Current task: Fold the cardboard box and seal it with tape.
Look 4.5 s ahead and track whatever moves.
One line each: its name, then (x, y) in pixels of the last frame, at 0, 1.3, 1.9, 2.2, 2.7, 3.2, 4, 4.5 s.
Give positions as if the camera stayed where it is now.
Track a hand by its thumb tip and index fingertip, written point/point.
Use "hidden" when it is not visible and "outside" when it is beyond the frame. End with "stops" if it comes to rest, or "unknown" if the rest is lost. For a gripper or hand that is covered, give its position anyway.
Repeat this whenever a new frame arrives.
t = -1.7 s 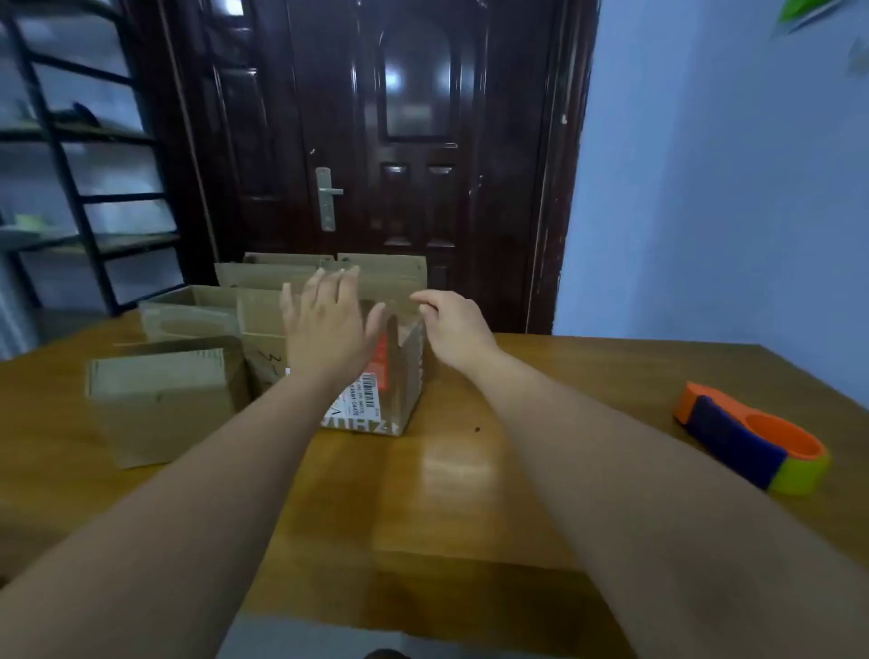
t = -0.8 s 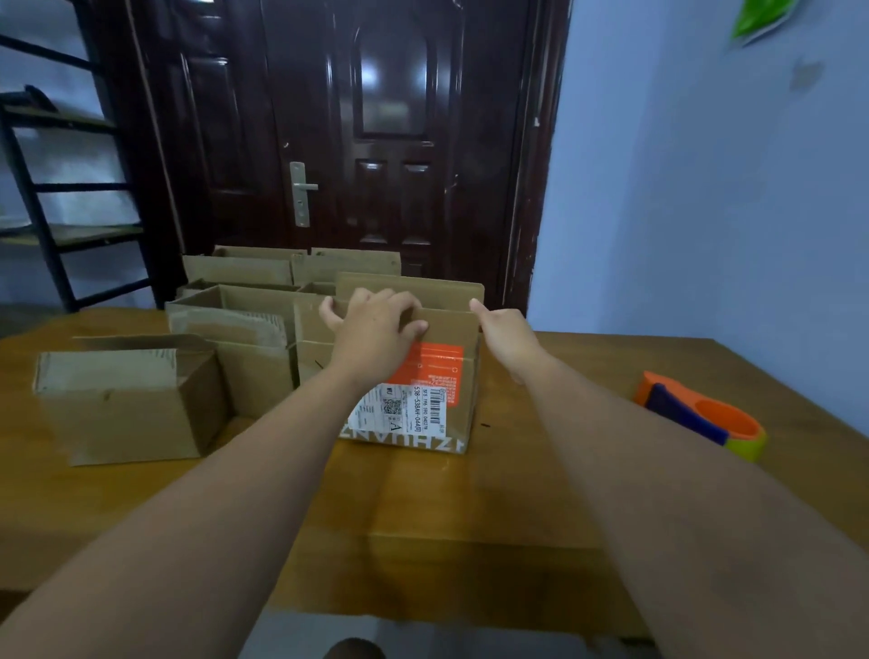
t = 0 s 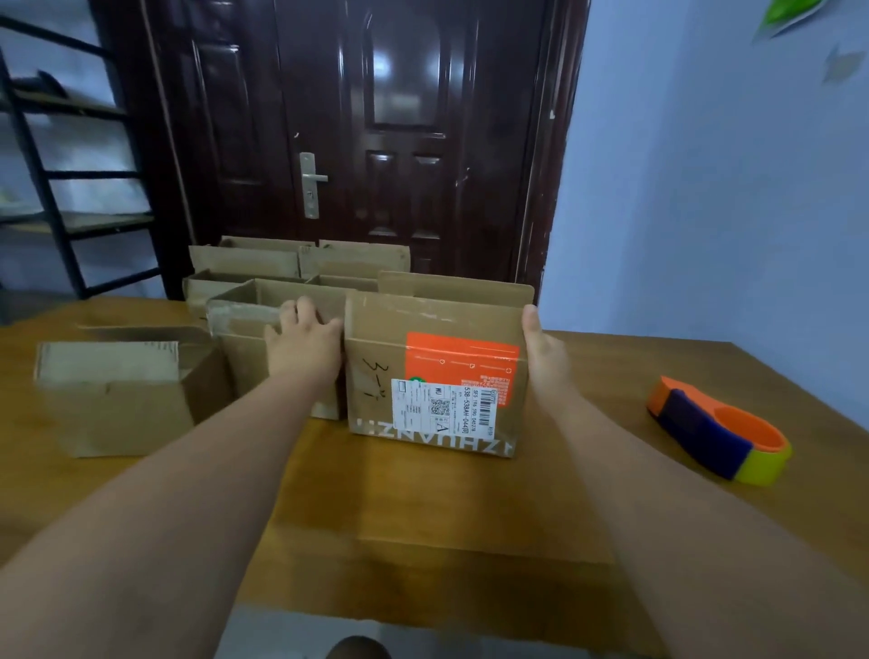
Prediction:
cardboard box with orange and white labels: (437, 370) (436, 351) (478, 358) (498, 367) (518, 376) (522, 379) stops
open plain cardboard box: (269, 348) (226, 328) (234, 337) stops
left hand: (331, 358)/(333, 331) (325, 310)/(323, 302) (396, 385)/(398, 400) (400, 387)/(403, 383) (412, 367)/(434, 384) (457, 307)/(465, 313) (456, 331)/(430, 302) (450, 333)/(428, 301)
right hand: (522, 308)/(498, 350) (516, 295)/(508, 334) (566, 298)/(558, 338) (589, 303)/(587, 347) (610, 315)/(609, 362) (614, 320)/(608, 367) (600, 340)/(615, 313) (569, 332)/(583, 262)

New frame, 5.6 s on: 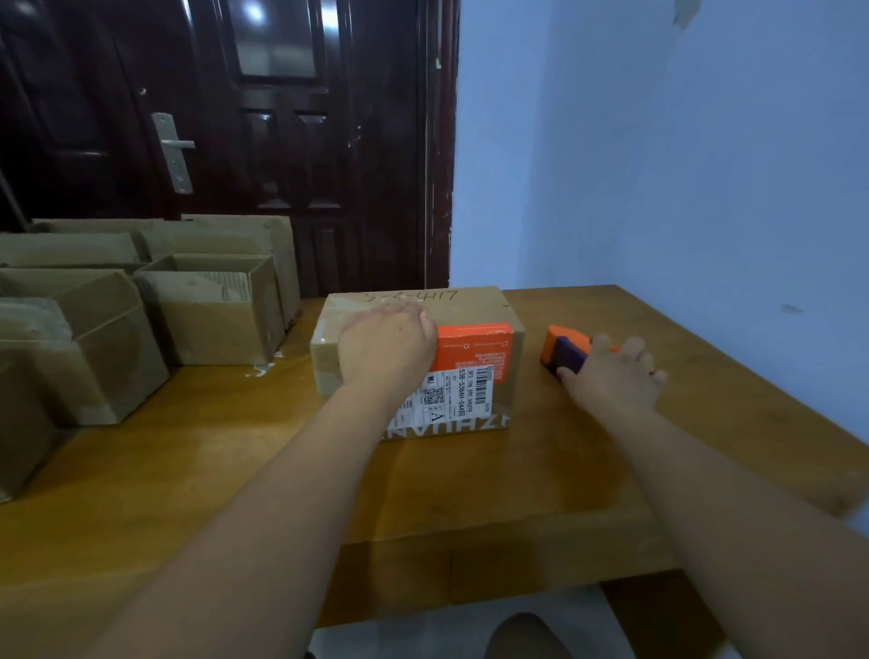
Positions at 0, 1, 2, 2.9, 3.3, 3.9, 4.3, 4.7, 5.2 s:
orange and blue tape dispenser: (587, 359) (584, 351) (486, 267) (476, 260) (471, 266) (472, 262) (482, 260) (481, 264) (473, 246)
left hand: (418, 307)/(408, 303) (424, 310)/(414, 303) (368, 242)/(366, 217) (378, 290)/(374, 243) (434, 235)/(411, 195) (310, 252)/(276, 243) (329, 282)/(267, 251) (321, 271)/(261, 245) (325, 286)/(255, 268)
right hand: (562, 368)/(600, 347) (567, 337)/(598, 359) (455, 209)/(484, 240) (450, 203)/(476, 235) (404, 217)/(453, 247) (453, 177)/(465, 246) (466, 225)/(457, 192) (466, 216)/(445, 219) (471, 260)/(473, 220)

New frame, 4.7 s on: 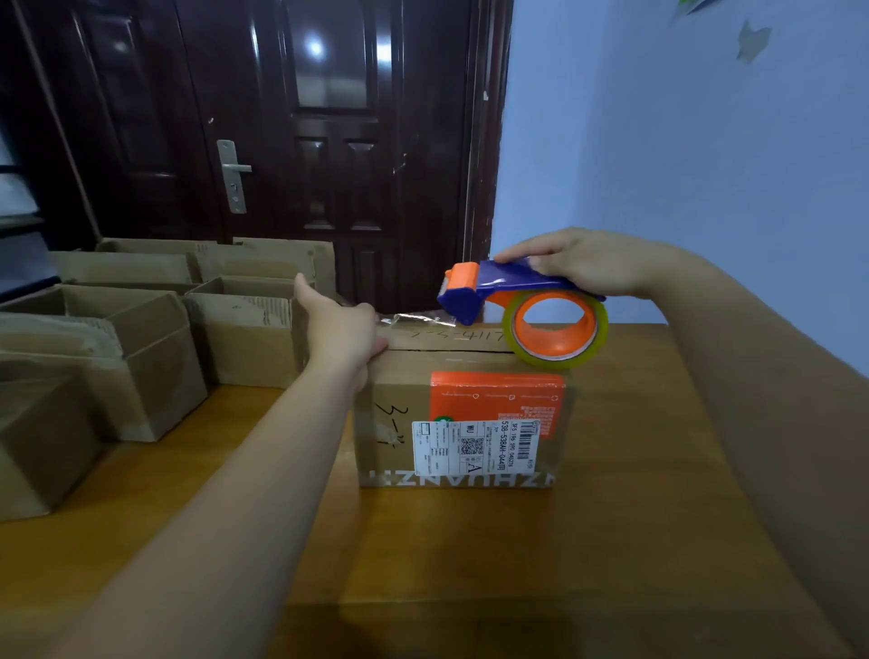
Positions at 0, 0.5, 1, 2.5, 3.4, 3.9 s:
orange and blue tape dispenser: (530, 310) (522, 290) (530, 298) (522, 310) (524, 312) (531, 302)
left hand: (362, 304)/(305, 276) (364, 320)/(297, 297) (360, 320)/(309, 310) (345, 368)/(315, 353) (376, 352)/(372, 344) (475, 351)/(427, 302)
right hand: (514, 257)/(491, 258) (516, 302)/(521, 260) (509, 297)/(509, 252) (500, 282)/(500, 257) (500, 277)/(500, 255) (514, 293)/(514, 267)

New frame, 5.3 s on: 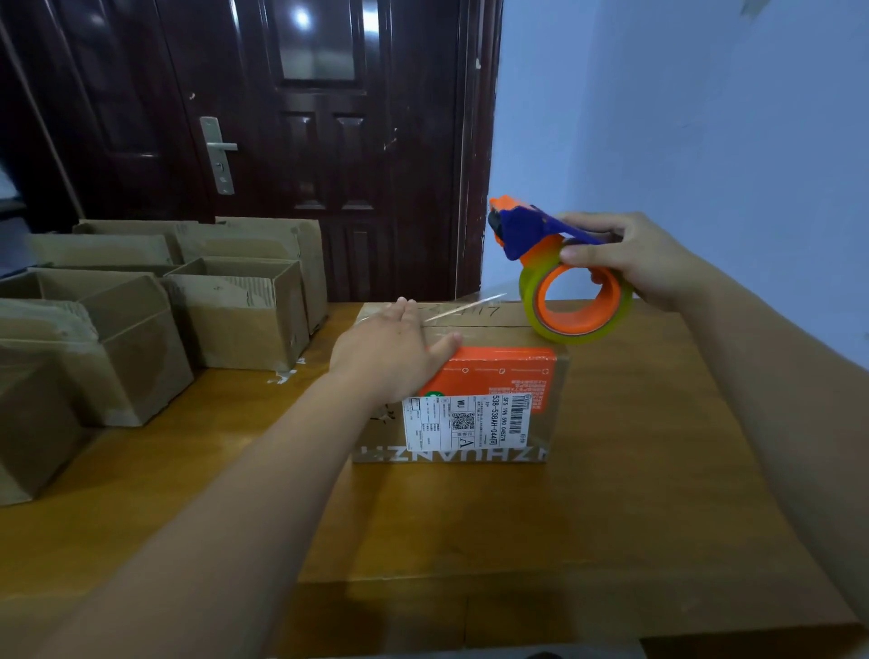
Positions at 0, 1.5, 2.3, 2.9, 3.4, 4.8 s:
cardboard box with orange and white labels: (455, 386) (458, 387) (339, 384) stops
orange and blue tape dispenser: (561, 272) (599, 327) (482, 344) (541, 358) (543, 383) (563, 413)
left hand: (462, 336)/(416, 294) (462, 336)/(424, 297) (456, 368)/(428, 306) (439, 363)/(413, 308) (437, 363)/(432, 305) (450, 356)/(455, 331)
right hand: (556, 253)/(546, 219) (596, 322)/(584, 282) (469, 341)/(497, 323) (534, 358)/(533, 285) (512, 388)/(503, 318) (532, 366)/(523, 386)

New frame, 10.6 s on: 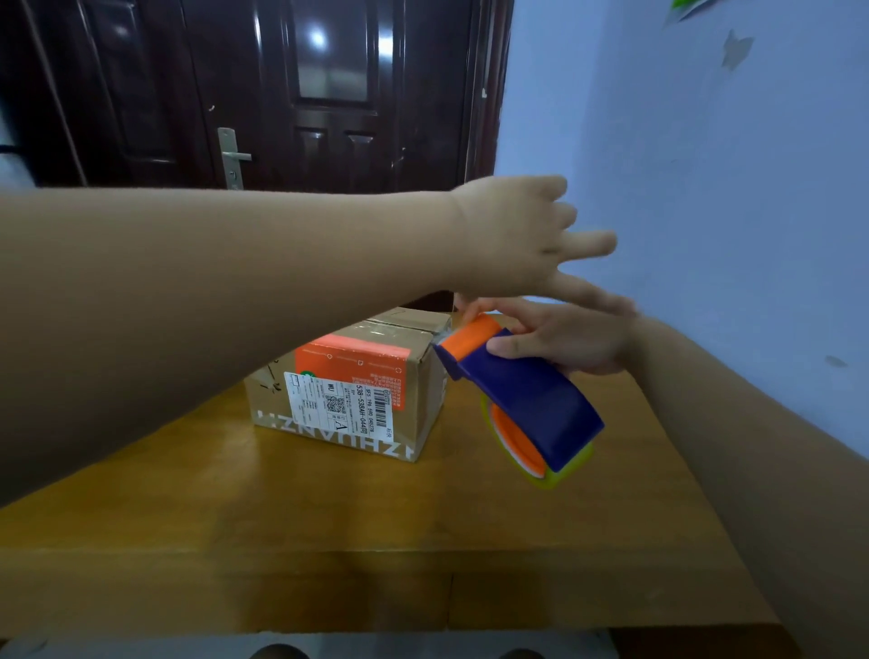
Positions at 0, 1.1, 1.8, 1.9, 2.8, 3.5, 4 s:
cardboard box with orange and white labels: (353, 385) (353, 385) (353, 385) (353, 385) (388, 379) (389, 381) (403, 375)
orange and blue tape dispenser: (523, 397) (559, 399) (574, 406) (566, 402) (537, 416) stops
left hand: (487, 293)/(616, 309) (530, 378)/(535, 349) (513, 340)/(514, 330) (478, 315)/(467, 296) (431, 354)/(414, 341) (429, 375)/(425, 329) (421, 373)/(411, 308)
right hand: (481, 349)/(460, 325) (529, 361)/(517, 324) (525, 392)/(512, 377) (519, 395)/(505, 374) (507, 333)/(501, 322) (428, 365)/(424, 326) (484, 329)/(487, 307)

